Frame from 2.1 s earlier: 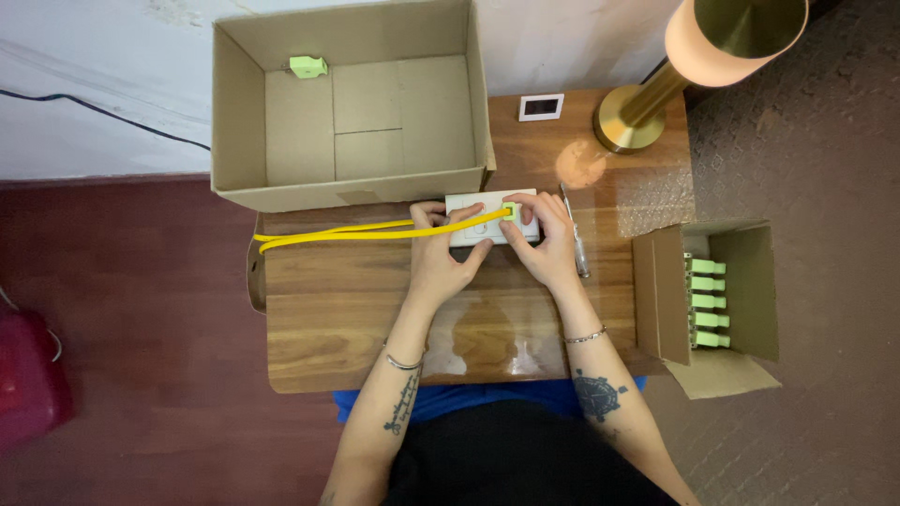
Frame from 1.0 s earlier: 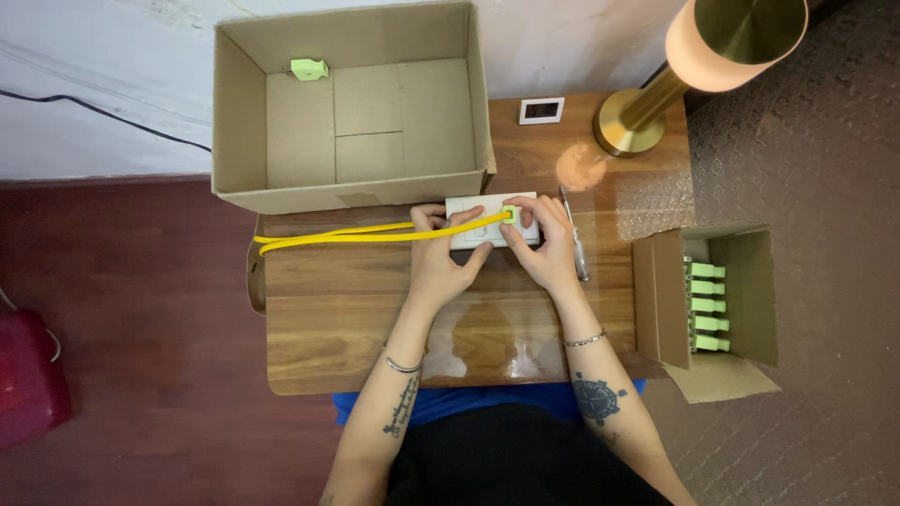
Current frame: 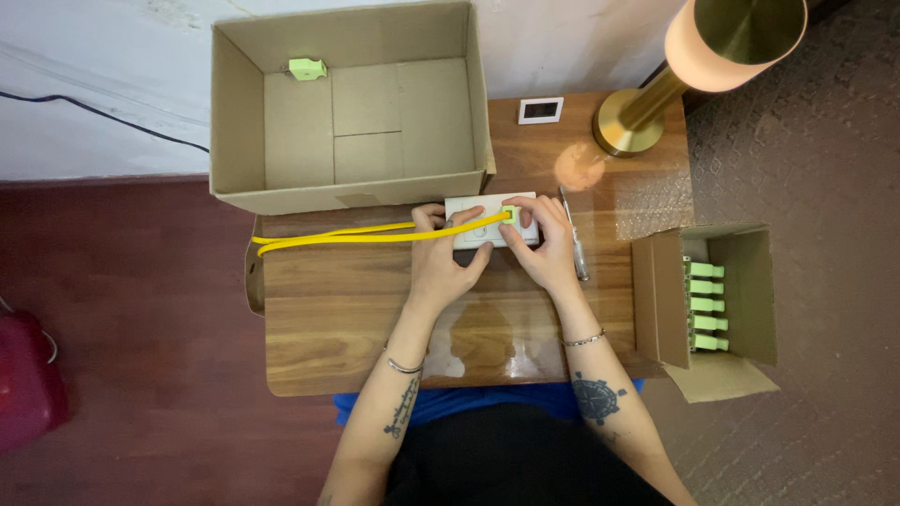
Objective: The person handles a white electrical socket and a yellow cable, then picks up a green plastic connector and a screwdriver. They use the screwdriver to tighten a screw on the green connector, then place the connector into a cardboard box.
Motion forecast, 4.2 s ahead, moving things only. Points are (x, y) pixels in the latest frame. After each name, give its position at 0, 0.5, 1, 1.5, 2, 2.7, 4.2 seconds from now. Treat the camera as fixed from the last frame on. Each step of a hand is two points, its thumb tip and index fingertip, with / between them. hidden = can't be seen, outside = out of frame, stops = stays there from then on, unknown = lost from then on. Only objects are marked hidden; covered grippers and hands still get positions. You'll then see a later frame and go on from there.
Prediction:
left hand: (492, 247)/(481, 208) (492, 247)/(481, 208) (493, 246)/(482, 207) (492, 246)/(482, 208) (492, 247)/(481, 208) (492, 246)/(483, 207) (478, 222)/(464, 197)

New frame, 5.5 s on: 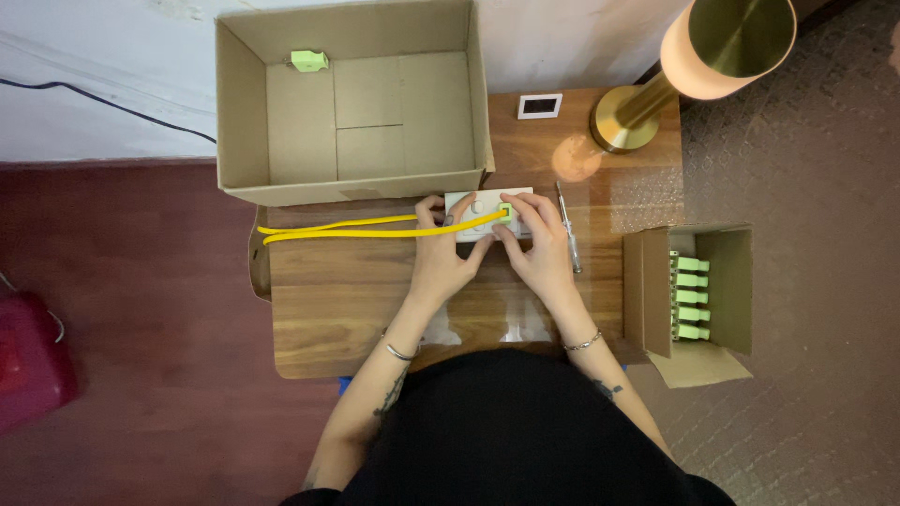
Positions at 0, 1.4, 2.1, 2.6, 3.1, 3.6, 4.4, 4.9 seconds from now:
green plug body: (505, 212) (511, 247) (503, 270) stops
yellow cable: (385, 233) (380, 254) (372, 262) stops
clear-handled screwdriver: (568, 229) (568, 229) (568, 229) (567, 231) (579, 254) (521, 255) (520, 256) (510, 273)
left hand: (493, 238)/(473, 196) (473, 282)/(466, 240) (497, 280)/(498, 266) stops
right hand: (497, 225)/(503, 196) (508, 258)/(511, 234) (513, 275)/(517, 256) (565, 247)/(583, 252) (561, 250)/(575, 246) (514, 255)/(518, 248) (509, 257)/(514, 249) (524, 273)/(495, 247)

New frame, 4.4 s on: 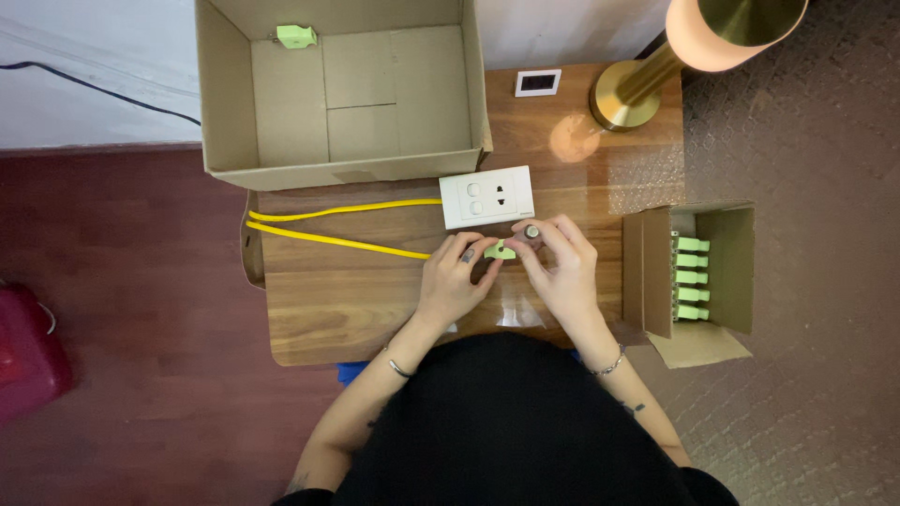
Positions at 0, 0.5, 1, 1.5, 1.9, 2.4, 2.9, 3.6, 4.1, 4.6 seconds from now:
clear-handled screwdriver: (523, 238) (512, 254) (515, 247) (512, 249) (518, 243) (517, 252) (508, 242) stops
right hand: (510, 240)/(514, 231) (526, 255)/(496, 229) (517, 246)/(503, 243) (495, 258)/(507, 241) (531, 242)/(500, 238) (494, 261)/(509, 246) (518, 247)/(493, 228) (511, 248)/(494, 239) (493, 260)/(503, 240) (500, 252)/(503, 236)

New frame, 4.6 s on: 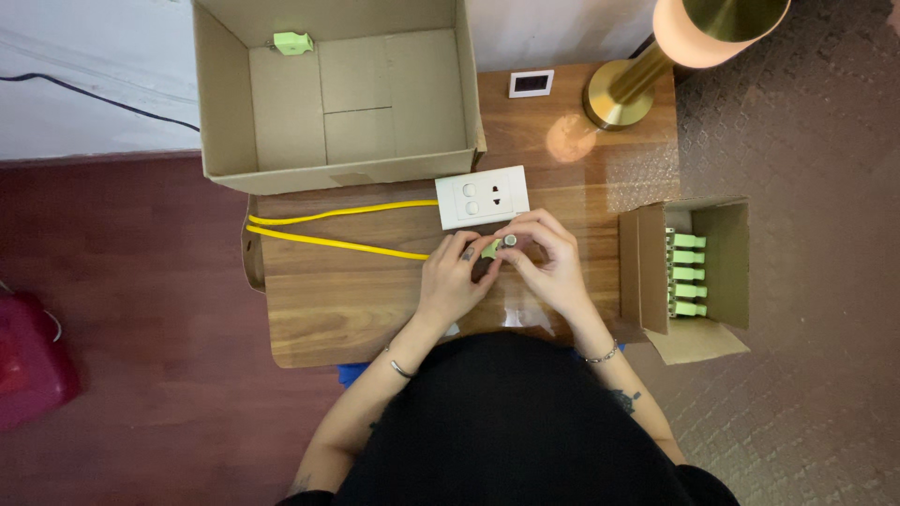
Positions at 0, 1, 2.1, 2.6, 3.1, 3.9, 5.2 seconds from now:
green plug body: (492, 249) (499, 248) (498, 265) stops
clear-handled screwdriver: (506, 242) (561, 203) stops
metal plug prong: hidden (517, 240) (517, 259) (516, 261) (516, 261) hidden (516, 262)
metal plug prong: hidden (517, 250) (517, 268) (517, 269) (516, 270) hidden (516, 272)
left hand: (494, 263)/(493, 243) (497, 262)/(492, 240) (494, 278)/(493, 253) (461, 272)/(467, 268) stops
right hand: (495, 250)/(498, 234) (563, 224)/(570, 222) (502, 273)/(502, 255) (501, 275)/(500, 256) (501, 277)/(500, 255) (503, 272)/(507, 250) (521, 252)/(510, 246)

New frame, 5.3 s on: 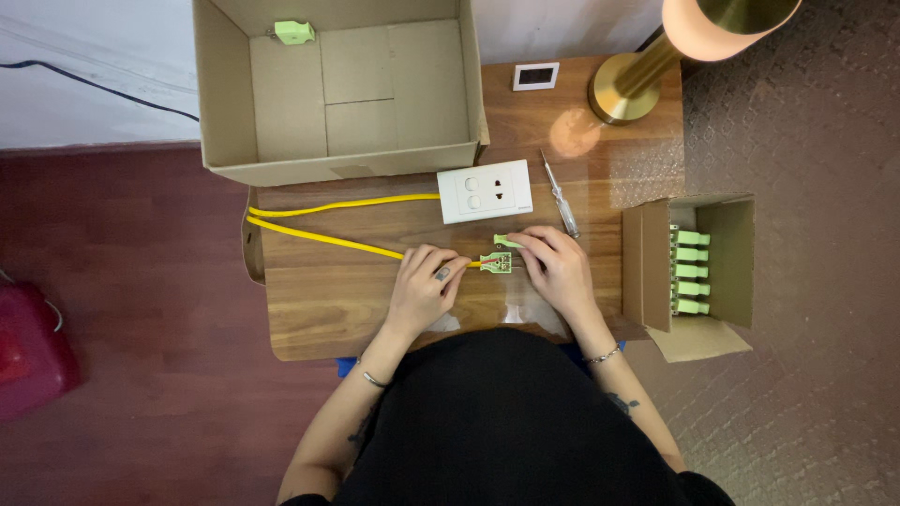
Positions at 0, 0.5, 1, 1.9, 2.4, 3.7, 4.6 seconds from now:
left hand: (461, 266)/(467, 263) (462, 267)/(466, 264) (461, 267)/(467, 263) (461, 267)/(467, 264) (461, 267)/(466, 264) (461, 267)/(465, 265) (441, 265)/(459, 258)
right hand: (521, 246)/(510, 240) (526, 241)/(520, 231) (517, 259)/(518, 258) (530, 251)/(530, 249) (516, 273)/(518, 265) (528, 258)/(529, 257) (510, 271)/(511, 251)

